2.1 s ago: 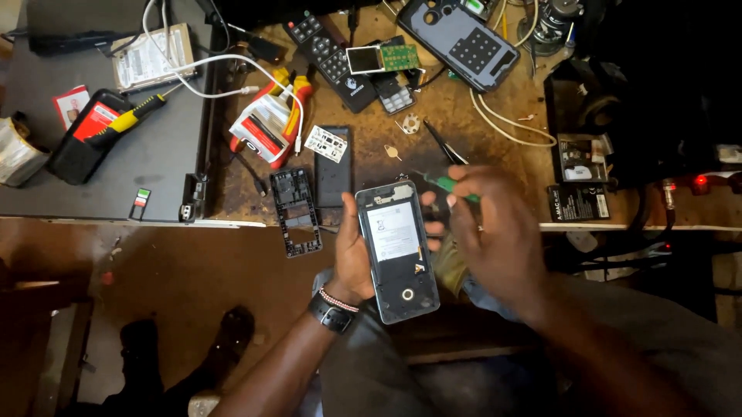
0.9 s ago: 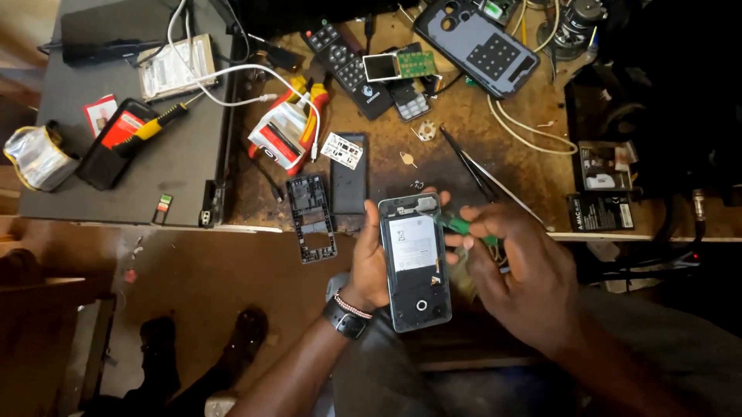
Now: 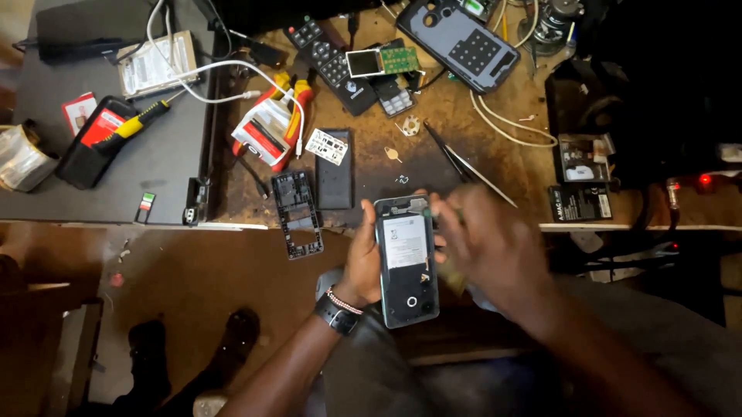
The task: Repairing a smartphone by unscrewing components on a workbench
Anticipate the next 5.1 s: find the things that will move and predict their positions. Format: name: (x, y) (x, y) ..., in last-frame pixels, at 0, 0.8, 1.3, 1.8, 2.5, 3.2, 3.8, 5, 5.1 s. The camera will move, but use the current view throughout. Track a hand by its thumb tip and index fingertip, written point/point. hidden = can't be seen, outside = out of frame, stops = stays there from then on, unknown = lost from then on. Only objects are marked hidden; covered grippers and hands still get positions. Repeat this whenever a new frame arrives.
green-handled screwdriver: (448, 212) (459, 199) (445, 207) (442, 206) (450, 206) (454, 196) (438, 198) (429, 225) (418, 224)
left hand: (364, 203)/(427, 194) (361, 202)/(427, 193) (357, 201)/(431, 212) (354, 201)/(427, 206) (352, 200)/(431, 208) (347, 199)/(430, 206) (346, 202)/(406, 187) (370, 208)/(426, 192) (371, 207)/(426, 193)
right hand: (434, 220)/(450, 216) (448, 217)/(454, 196) (450, 229)/(450, 206) (448, 221)/(452, 203) (450, 222)/(457, 202) (461, 207)/(468, 193) (450, 210)/(449, 197) (432, 235)/(444, 225) (438, 242)/(438, 234)

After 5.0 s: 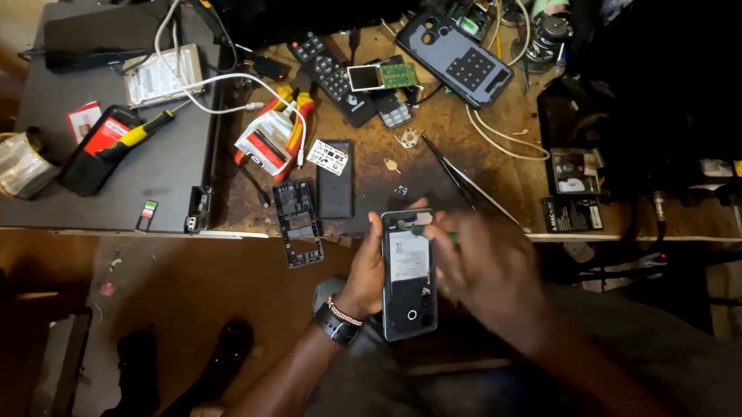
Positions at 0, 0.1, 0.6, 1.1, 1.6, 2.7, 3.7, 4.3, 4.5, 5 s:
green-handled screwdriver: (429, 233) (418, 232) (435, 227) (434, 228) (434, 229) (454, 190) (445, 218) (430, 226) (456, 218) (455, 232)
left hand: (370, 216)/(425, 201) (371, 214)/(424, 201) (370, 195)/(428, 216) (373, 212)/(428, 203) (368, 214)/(427, 204) (360, 211)/(417, 197) (359, 212)/(418, 196) (372, 217)/(422, 201) (379, 223)/(436, 219) (385, 215)/(441, 227)
right hand: (431, 242)/(443, 233) (437, 249)/(437, 241) (420, 226)/(435, 221) (425, 251)/(422, 245) (437, 253)/(432, 220) (463, 205)/(463, 187) (448, 228)/(464, 211) (431, 234)/(443, 219) (435, 222)/(451, 214) (429, 233)/(445, 223)

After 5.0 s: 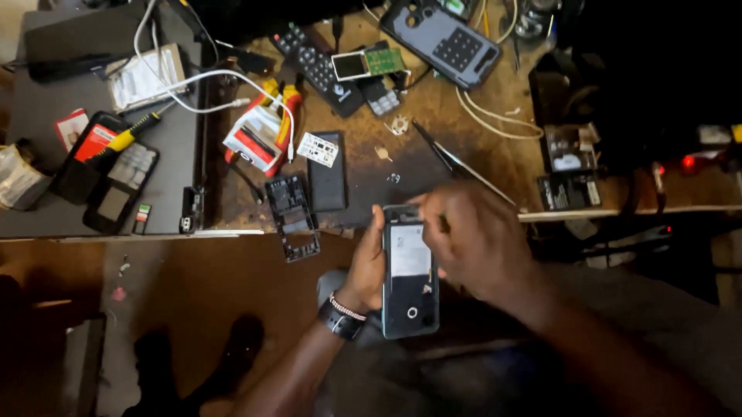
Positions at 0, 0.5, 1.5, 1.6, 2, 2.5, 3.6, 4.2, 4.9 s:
opened smartphone with white battery label: (412, 272) (406, 272) (405, 267) (404, 267) (399, 261) (393, 250) (391, 254) (394, 254) (397, 257)
green-handled screwdriver: (442, 219) (441, 207) (433, 199) (443, 199) (444, 179) (422, 186) (448, 195) stops
left hand: (375, 206)/(432, 215) (365, 209)/(421, 197) (359, 207)/(421, 190) (358, 206)/(419, 190) (349, 203)/(406, 183) (339, 204)/(396, 182) (341, 201)/(406, 178) (343, 202)/(405, 183) (349, 203)/(409, 182)
right hand: (416, 221)/(432, 210) (422, 212)/(433, 207) (432, 216)/(439, 194) (434, 213)/(440, 192) (455, 194)/(459, 174) (425, 203)/(424, 185) (458, 202)/(466, 189) (433, 200)/(441, 185) (448, 209)/(448, 183)

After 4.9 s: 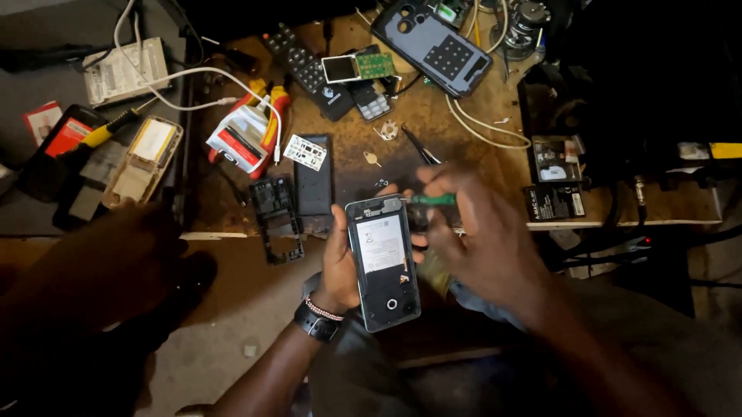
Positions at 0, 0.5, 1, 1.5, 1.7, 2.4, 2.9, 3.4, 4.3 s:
green-handled screwdriver: (430, 200) (429, 201) (429, 185) (432, 200) (425, 212) stops
left hand: (334, 207)/(396, 187) (331, 208)/(394, 187) (320, 205)/(384, 184) (320, 205)/(381, 187) (319, 203)/(394, 197) (316, 204)/(387, 187) (322, 210)/(391, 198) (336, 214)/(399, 201) (330, 207)/(400, 194)
right hand: (435, 216)/(435, 190) (432, 220)/(437, 194) (431, 198)/(435, 182) (432, 208)/(442, 189) (430, 212)/(441, 197) (432, 213)/(445, 197) (426, 215)/(434, 200) (422, 219)/(429, 202) (426, 222)/(428, 198)

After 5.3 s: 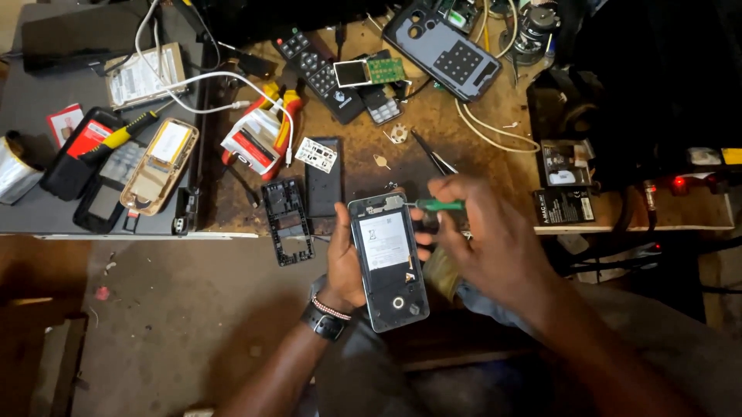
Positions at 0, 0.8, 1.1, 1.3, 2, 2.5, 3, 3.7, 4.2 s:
green-handled screwdriver: (434, 205) (441, 205) (441, 204) (442, 204) (452, 201) (439, 204) (440, 207) (420, 199) (429, 211)
left hand: (337, 204)/(420, 215) (335, 204)/(418, 212) (335, 203)/(419, 213) (335, 204)/(419, 213) (339, 205)/(422, 216) (336, 205)/(421, 214) (336, 204)/(420, 215) (330, 207)/(398, 192) (340, 206)/(399, 186)
right hand: (444, 218)/(447, 195) (450, 222)/(453, 192) (449, 220)/(454, 189) (449, 221)/(455, 189) (445, 207)/(454, 195) (441, 221)/(451, 191) (448, 222)/(451, 196) (425, 212)/(425, 201) (425, 220)/(437, 206)

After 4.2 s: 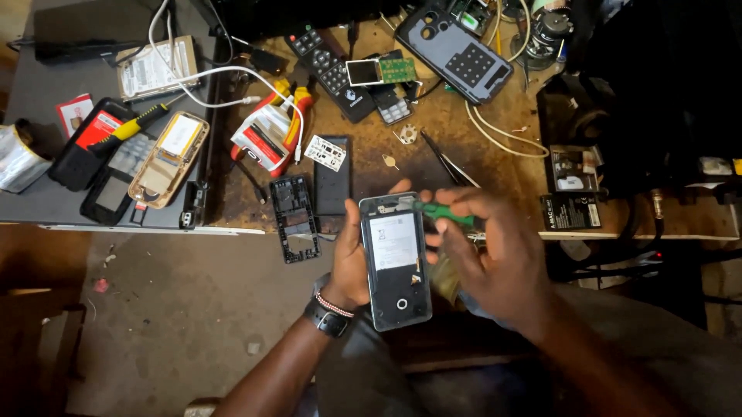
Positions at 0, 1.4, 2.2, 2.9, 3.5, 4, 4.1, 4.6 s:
opened smartphone with white battery label: (395, 262) (411, 283) (414, 285) (410, 282) (412, 284) (414, 285) (414, 282) (408, 285)
green-handled screwdriver: (442, 213) (428, 230) (432, 222) (433, 214) (427, 223) (432, 225) (428, 218) (399, 206)
left hand: (349, 206)/(408, 188) (383, 218)/(427, 228) (383, 219)/(438, 243) (381, 218)/(442, 236) (382, 220)/(438, 240) (383, 217)/(441, 240) (384, 217)/(444, 236) (372, 215)/(440, 252)
right hand: (438, 221)/(450, 208) (419, 226)/(425, 219) (429, 238)/(429, 212) (426, 233)/(440, 210) (443, 240)/(434, 218) (441, 245)/(428, 218) (437, 239)/(427, 208) (406, 222)/(394, 198)

